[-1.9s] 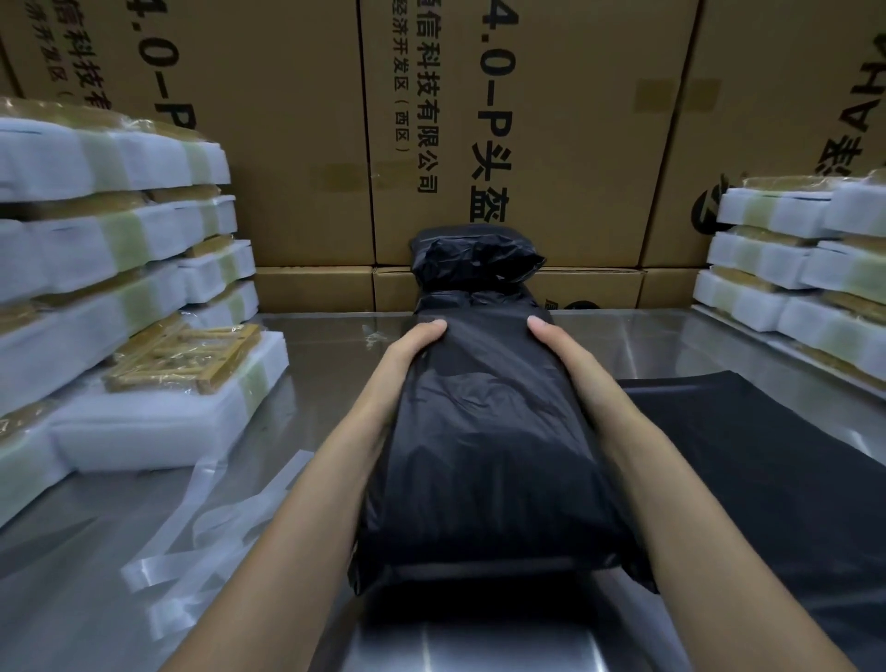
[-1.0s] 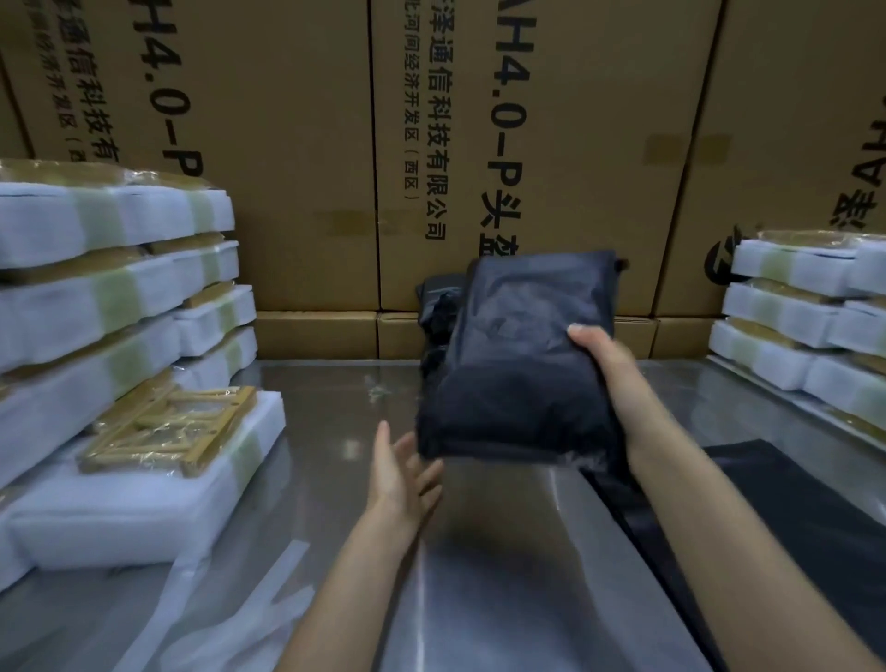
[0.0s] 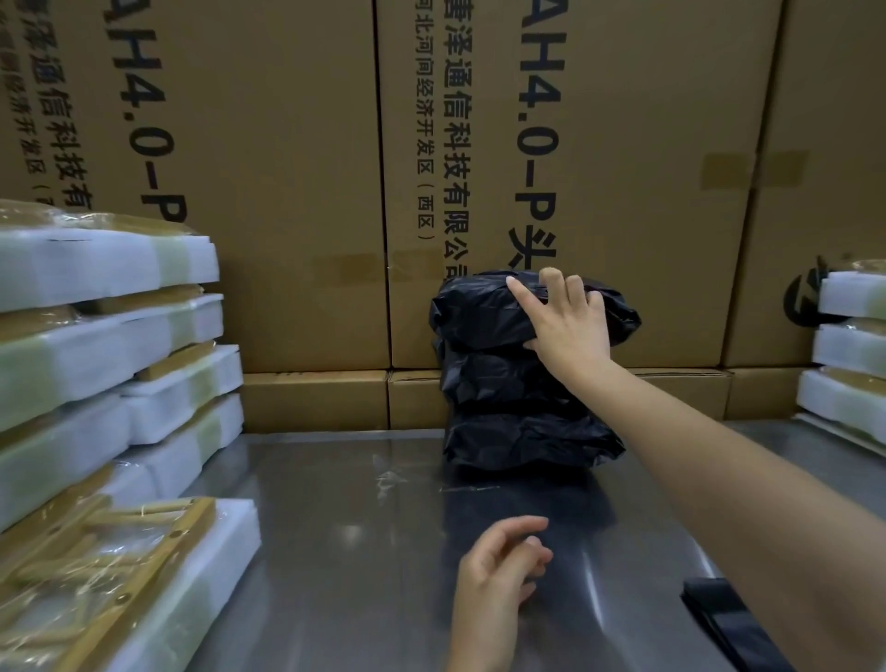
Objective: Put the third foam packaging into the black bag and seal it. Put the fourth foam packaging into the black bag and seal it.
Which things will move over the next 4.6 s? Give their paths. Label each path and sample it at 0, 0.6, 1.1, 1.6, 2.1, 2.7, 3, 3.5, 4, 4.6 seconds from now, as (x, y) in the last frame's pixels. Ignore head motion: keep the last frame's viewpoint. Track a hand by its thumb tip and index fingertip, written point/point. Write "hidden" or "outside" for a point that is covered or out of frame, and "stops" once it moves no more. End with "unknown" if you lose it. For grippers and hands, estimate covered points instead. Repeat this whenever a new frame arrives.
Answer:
left hand: (536, 543)/(553, 527) (541, 544)/(563, 541) (506, 534)/(523, 555) outside unknown
right hand: (531, 332)/(519, 268) (493, 319)/(515, 276) (526, 527)/(545, 481) outside outside outside outside outside outside outside

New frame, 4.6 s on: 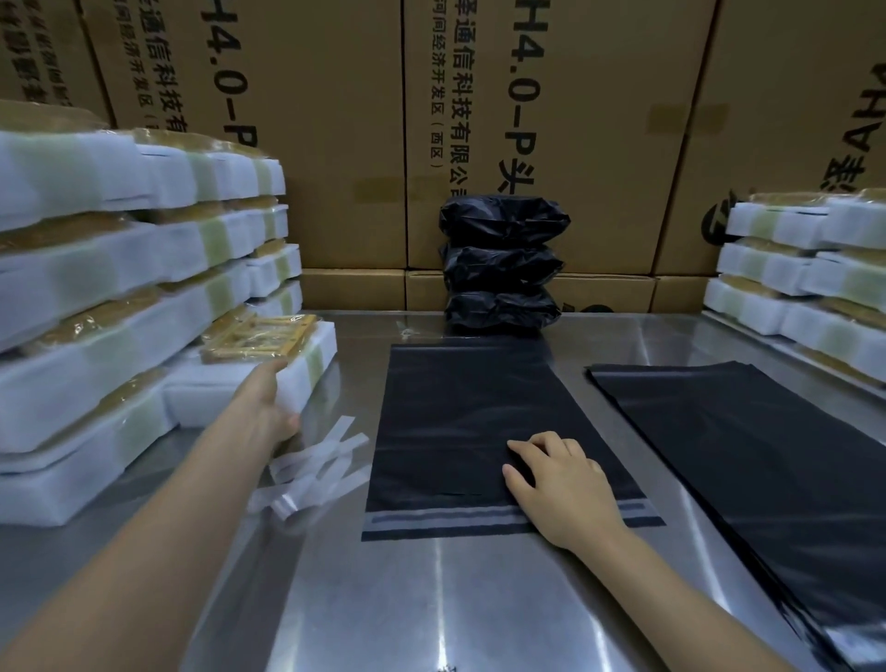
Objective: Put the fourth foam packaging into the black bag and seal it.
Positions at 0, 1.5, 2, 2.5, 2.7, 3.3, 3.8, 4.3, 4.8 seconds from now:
black plastic mailer bag: (487, 427) (487, 427) (487, 427) (502, 422) (508, 421) (497, 487) (474, 444) (440, 443) (447, 444)
white foam package with wooden frame: (253, 369) (510, 359) (604, 362) (599, 369) (606, 368) (550, 446) (567, 405) (572, 430) (570, 452)
translucent adhesive liner strip: (505, 517) (505, 517) (505, 517) (535, 503) (533, 509) hidden hidden hidden hidden
left hand: (292, 352)/(281, 376) (544, 410)/(493, 405) (544, 448)/(523, 417) (493, 458)/(499, 455) (469, 445)/(478, 438) (424, 386)/(431, 401) (436, 356)/(445, 363) (435, 363)/(432, 377) (479, 365)/(485, 362)
right hand: (504, 455)/(508, 428) (534, 412)/(528, 405) (649, 397)/(620, 386) (648, 401)/(605, 393) (656, 406)/(612, 400) (645, 447)/(634, 454) (670, 454)/(652, 454) (685, 454)/(672, 467) (665, 447)/(658, 467)

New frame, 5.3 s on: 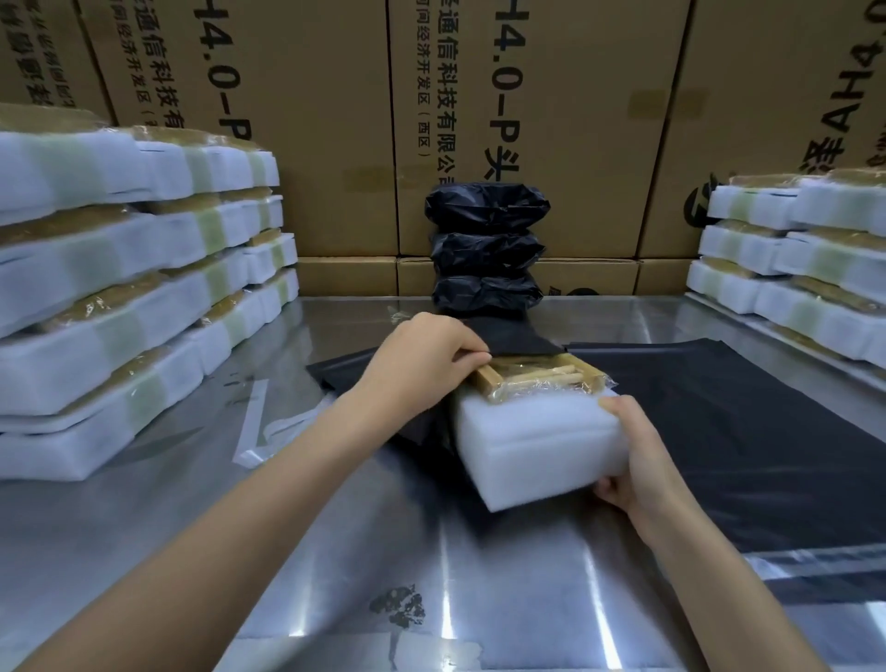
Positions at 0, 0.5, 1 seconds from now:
black plastic mailer bag: (436, 388) (463, 375) (483, 385)
white foam package with wooden frame: (533, 423) (509, 429) (521, 455)
left hand: (487, 348)/(491, 350) (517, 372)/(528, 351) (630, 399)/(625, 404)
right hand: (593, 400)/(578, 416) (563, 396)/(550, 401) (564, 421)/(558, 425)

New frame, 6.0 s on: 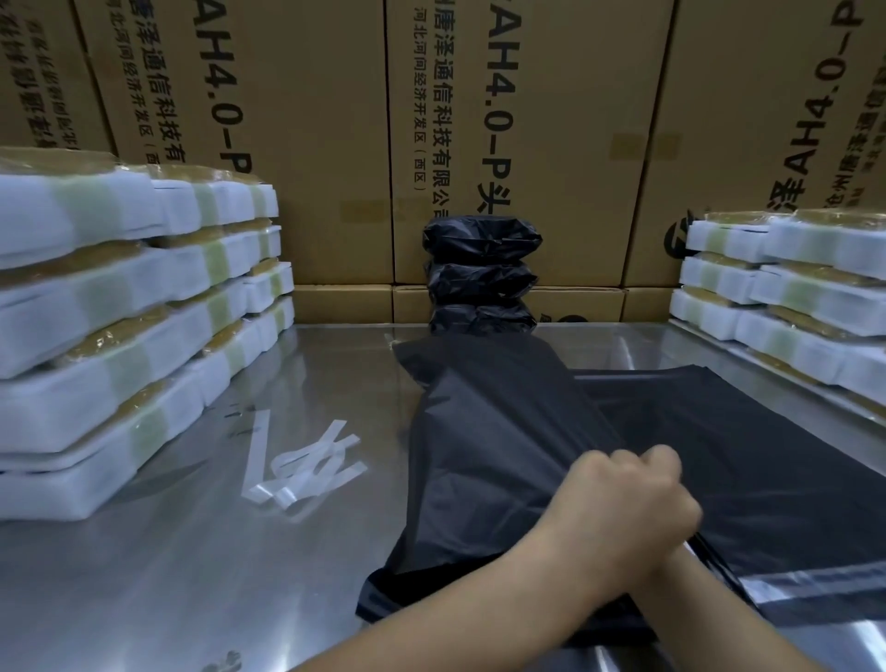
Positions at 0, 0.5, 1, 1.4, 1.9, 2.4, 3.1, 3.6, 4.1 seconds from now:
black plastic mailer bag: hidden (480, 443) (475, 421) (481, 429) (486, 432) (488, 430) (486, 440) (488, 428) (488, 430)
translucent adhesive liner strip: hidden (507, 593) (464, 529) (481, 539) (487, 543) (496, 539) (493, 555) (492, 542) (492, 542)

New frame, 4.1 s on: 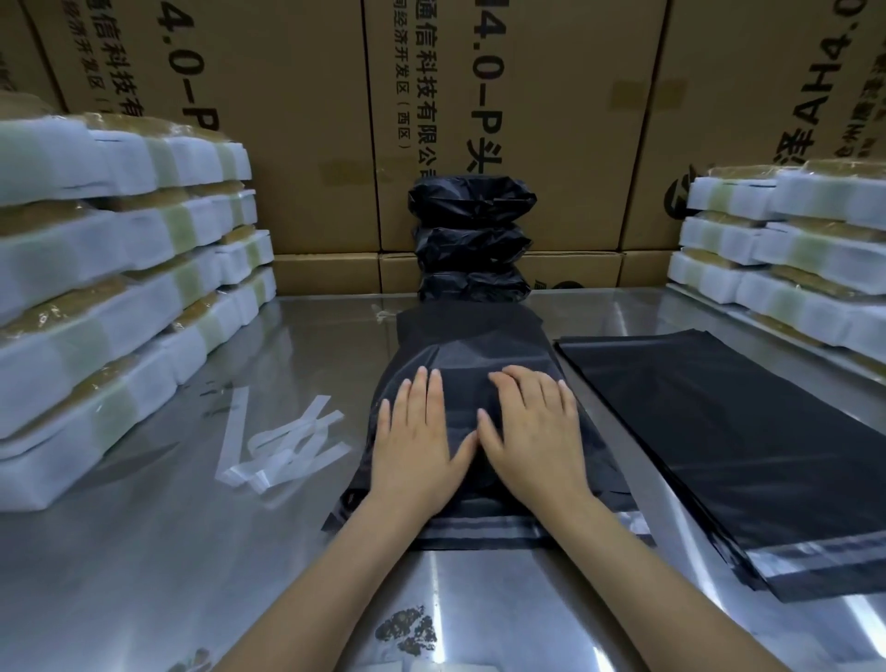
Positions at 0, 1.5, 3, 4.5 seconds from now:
left hand: (474, 424)/(429, 364) (434, 448)/(422, 403) (346, 453)/(383, 422) (375, 456)/(394, 429)
right hand: (484, 413)/(499, 376) (525, 421)/(553, 418) (604, 452)/(574, 411) (587, 451)/(596, 411)

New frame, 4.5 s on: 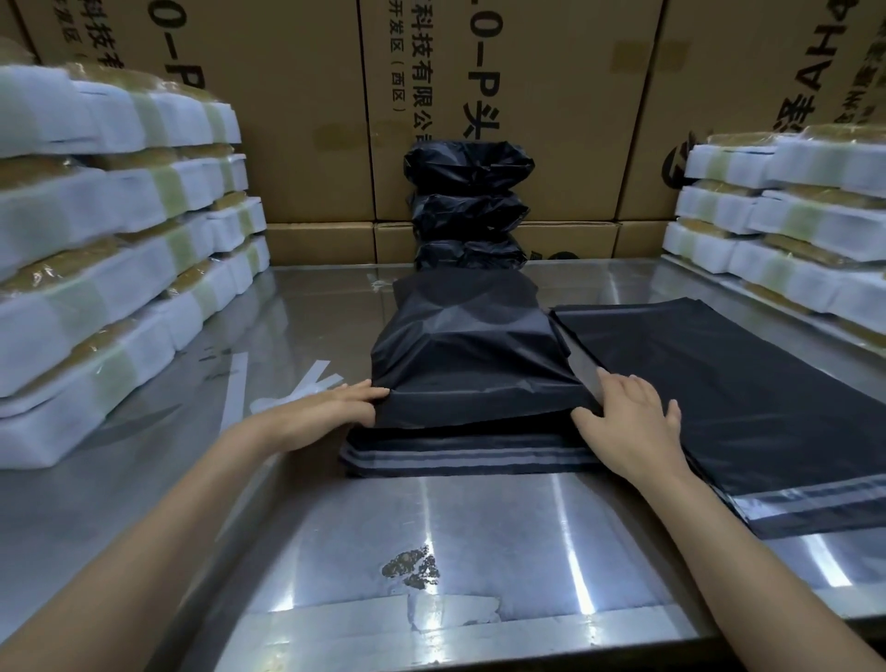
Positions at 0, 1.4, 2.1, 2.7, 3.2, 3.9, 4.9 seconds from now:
black plastic mailer bag: (468, 360) (472, 362) (478, 369) (481, 367) (480, 368) (478, 368) (488, 371)
translucent adhesive liner strip: (471, 457) (471, 457) (471, 457) (510, 471) (512, 471) (543, 463) (700, 437)
left hand: (379, 412)/(397, 388) (340, 365)/(345, 399) (365, 469)/(376, 455) (365, 467)/(379, 450) (375, 452)/(377, 453) (369, 457)/(369, 460) (321, 404)/(316, 444)
right hand: (585, 408)/(595, 370) (573, 373)/(584, 358) (348, 440)/(375, 443) (379, 428)/(373, 434) (375, 432)/(370, 439) (519, 456)/(594, 457) (698, 379)/(721, 407)

